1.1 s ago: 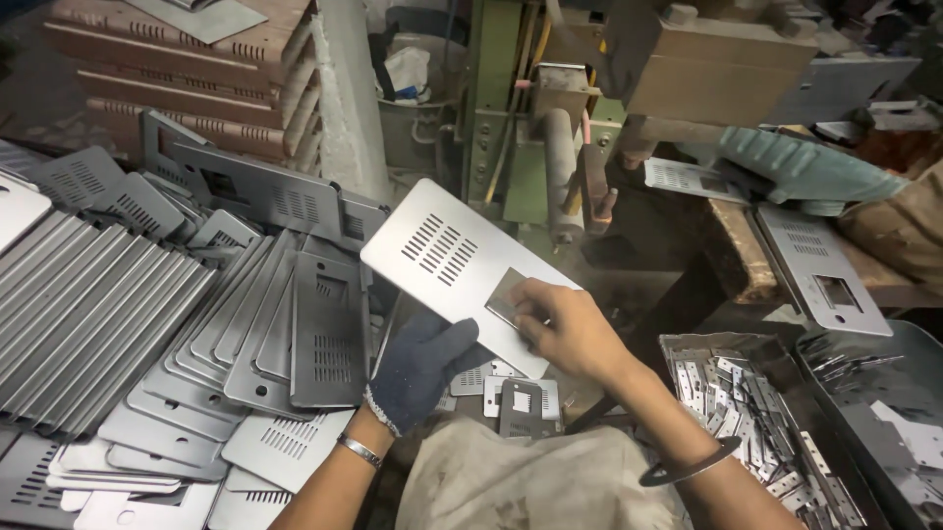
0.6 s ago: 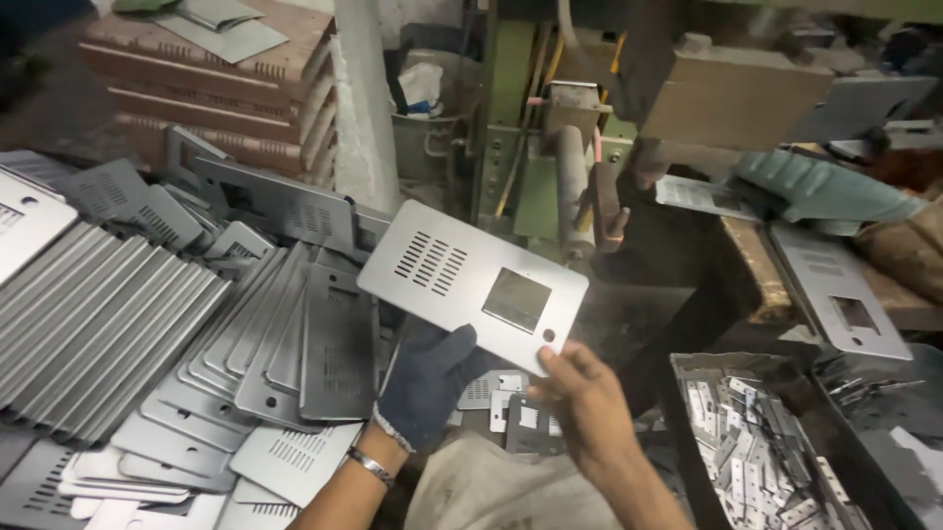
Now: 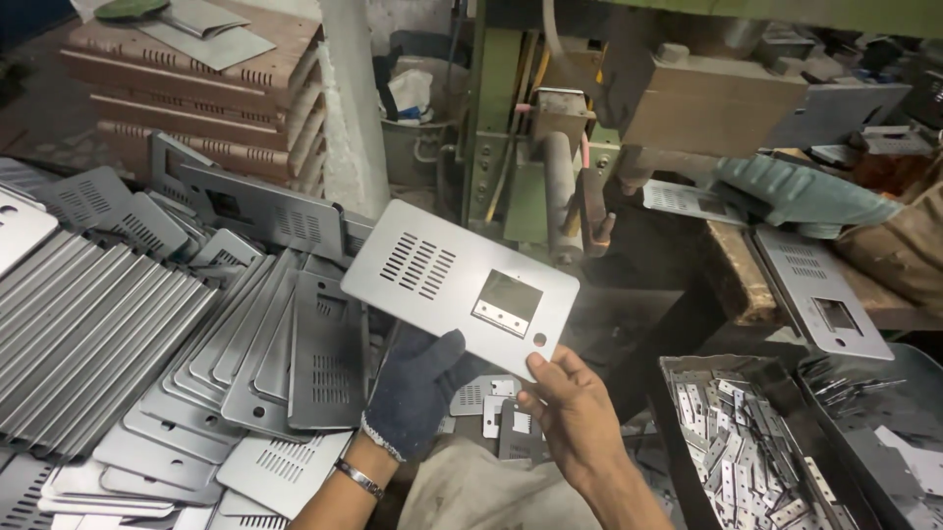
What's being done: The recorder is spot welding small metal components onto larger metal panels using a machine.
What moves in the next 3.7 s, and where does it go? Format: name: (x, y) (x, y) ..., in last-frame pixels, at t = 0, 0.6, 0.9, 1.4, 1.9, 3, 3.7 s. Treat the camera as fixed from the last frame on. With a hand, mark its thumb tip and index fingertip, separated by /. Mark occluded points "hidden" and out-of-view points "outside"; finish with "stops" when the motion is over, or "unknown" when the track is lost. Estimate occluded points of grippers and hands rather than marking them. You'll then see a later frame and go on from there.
vented metal panel with square cutout: (461, 290) (476, 274) (554, 230) (571, 187) (567, 193) (588, 191) (552, 179)
small three-hole metal hinge: (501, 317) (522, 305) (603, 257) (620, 203) hidden hidden hidden
left hand: (455, 337)/(459, 294) (456, 314)/(472, 290) (540, 271)/(548, 258) (562, 204)/(569, 209) (547, 198)/(534, 178) (539, 190)/(540, 190) (504, 182)/(508, 182)
right hand: (536, 360)/(530, 356) (563, 345)/(554, 340) (648, 297)/(639, 292) (666, 227)/(657, 230) (672, 228)/(653, 224) (693, 238)/(686, 238) (650, 221)/(645, 222)

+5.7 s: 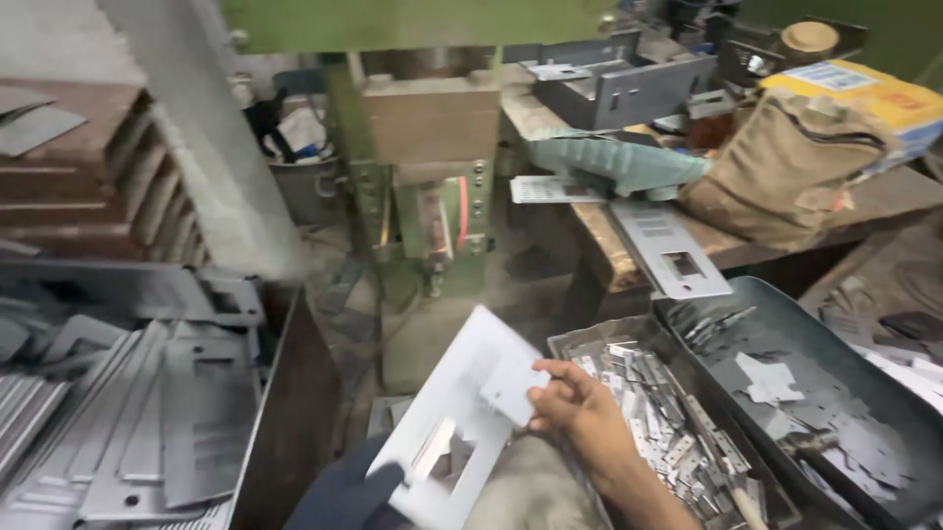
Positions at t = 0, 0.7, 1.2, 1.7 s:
vented metal panel with square cutout: (457, 417) (459, 347) (448, 355) (446, 355)
small square metal cover plate: (514, 386) (452, 389) (438, 394) (437, 393)
left hand: (385, 480)/(401, 448) (401, 405)/(413, 371) (394, 409)/(404, 378) (393, 407)/(402, 381)
right hand: (539, 394)/(538, 369) (484, 379)/(515, 355) (477, 377)/(489, 357) (478, 377)/(488, 358)

